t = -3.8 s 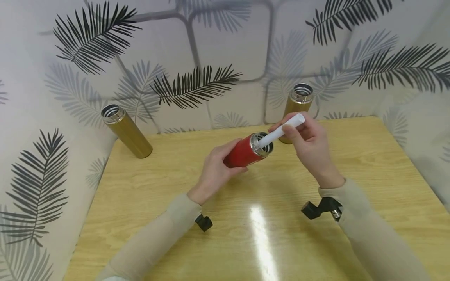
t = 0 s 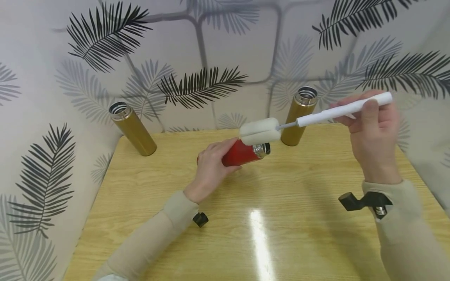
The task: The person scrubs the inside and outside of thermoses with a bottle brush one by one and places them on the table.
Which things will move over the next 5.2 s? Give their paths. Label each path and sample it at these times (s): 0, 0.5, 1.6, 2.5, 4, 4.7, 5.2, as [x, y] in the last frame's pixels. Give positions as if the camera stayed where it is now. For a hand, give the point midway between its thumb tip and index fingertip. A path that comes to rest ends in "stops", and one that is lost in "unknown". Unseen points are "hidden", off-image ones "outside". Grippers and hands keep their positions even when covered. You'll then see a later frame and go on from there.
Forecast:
white sponge bottle brush: [309, 119] [314, 115] [318, 132] [311, 117] [319, 127] [323, 122] [311, 119]
right hand: [353, 104] [353, 102] [350, 113] [348, 105] [361, 108] [363, 115] [347, 123]

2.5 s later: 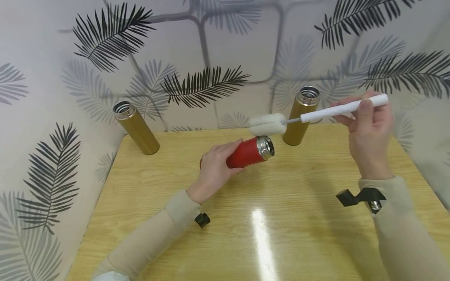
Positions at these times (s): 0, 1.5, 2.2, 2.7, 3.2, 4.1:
red thermos: [242, 155] [235, 146] [241, 154] [244, 155] [243, 153] [246, 151]
white sponge bottle brush: [313, 116] [321, 126] [325, 121] [313, 118] [298, 127] [289, 137]
left hand: [243, 154] [238, 144] [241, 145] [241, 143] [240, 141] [242, 138]
right hand: [350, 104] [363, 107] [365, 114] [349, 122] [328, 139] [303, 148]

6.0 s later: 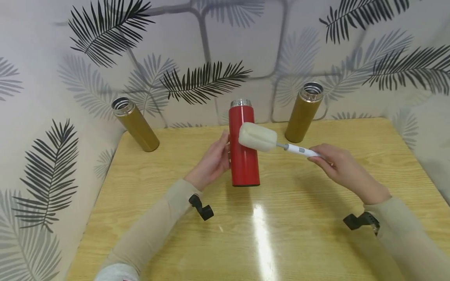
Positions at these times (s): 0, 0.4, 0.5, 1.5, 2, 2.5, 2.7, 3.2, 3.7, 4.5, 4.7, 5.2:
red thermos: [243, 145] [246, 151] [247, 150] [238, 140] [236, 135] [239, 136] [241, 138] [246, 148] [250, 150] [241, 136] stops
white sponge bottle brush: [292, 148] [292, 141] [292, 139] [289, 158] [290, 168] [292, 166] [295, 160] [300, 147] [304, 135] [295, 158] [298, 165] [302, 165]
left hand: [238, 134] [245, 144] [245, 144] [237, 136] [232, 130] [231, 133] [233, 135] [243, 142] [246, 146] [237, 136] stops
right hand: [303, 157] [304, 152] [303, 152] [299, 167] [301, 174] [302, 171] [304, 165] [309, 155] [314, 148] [305, 166] [308, 171] [310, 169]

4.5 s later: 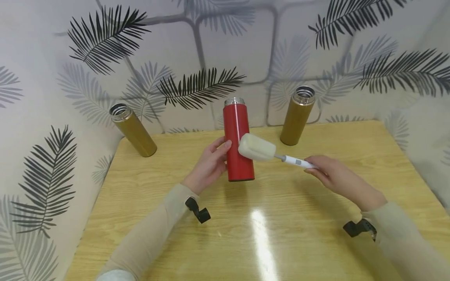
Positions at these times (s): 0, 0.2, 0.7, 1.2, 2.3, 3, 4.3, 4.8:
red thermos: [236, 139] [235, 136] [236, 136] [240, 141] [242, 147] [236, 145] [227, 132] [234, 137]
white sponge bottle brush: [290, 160] [293, 167] [297, 167] [297, 158] [290, 135] [280, 134] [283, 170] [285, 161]
left hand: [233, 139] [230, 136] [231, 137] [236, 140] [238, 146] [234, 143] [225, 134] [228, 138]
right hand: [300, 168] [303, 173] [304, 170] [306, 164] [300, 147] [292, 148] [292, 174] [294, 165]

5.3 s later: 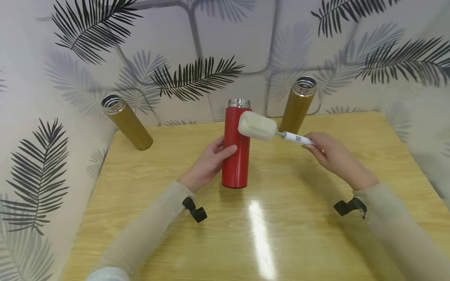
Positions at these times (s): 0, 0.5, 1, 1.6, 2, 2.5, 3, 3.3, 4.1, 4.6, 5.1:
red thermos: [237, 144] [236, 140] [230, 127] [222, 121] [226, 119] [231, 118] [230, 118] [230, 122] [227, 122] [224, 121] [192, 120]
white sponge bottle brush: [290, 137] [284, 143] [290, 162] [299, 170] [297, 159] [288, 155] [283, 157] [289, 154] [286, 153] [277, 162] [289, 169]
left hand: [238, 140] [234, 135] [228, 126] [223, 121] [227, 122] [234, 123] [234, 124] [234, 126] [232, 125] [227, 124] [200, 125]
right hand: [299, 145] [292, 153] [295, 167] [308, 169] [310, 162] [305, 160] [299, 160] [302, 158] [301, 158] [292, 164] [305, 171]

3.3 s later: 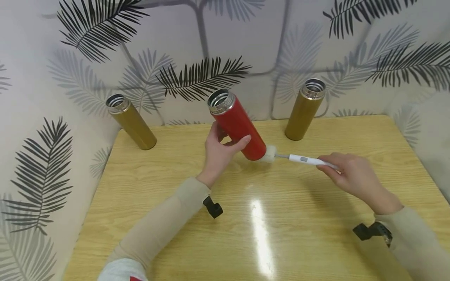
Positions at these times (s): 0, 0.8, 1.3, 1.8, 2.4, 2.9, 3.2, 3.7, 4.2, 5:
red thermos: [237, 124] [234, 124] [230, 123] [198, 121] [172, 118] stops
white sponge bottle brush: [296, 158] [293, 157] [284, 166] [295, 173] [300, 175] [299, 174] [298, 174] [302, 167] [328, 155] [372, 168]
left hand: [240, 128] [237, 127] [233, 126] [205, 126] [181, 122] [179, 121] [179, 121] [183, 130] [211, 145] [245, 140]
right hand: [309, 162] [308, 162] [299, 168] [312, 176] [320, 179] [319, 179] [319, 179] [326, 173] [355, 164] [404, 162]

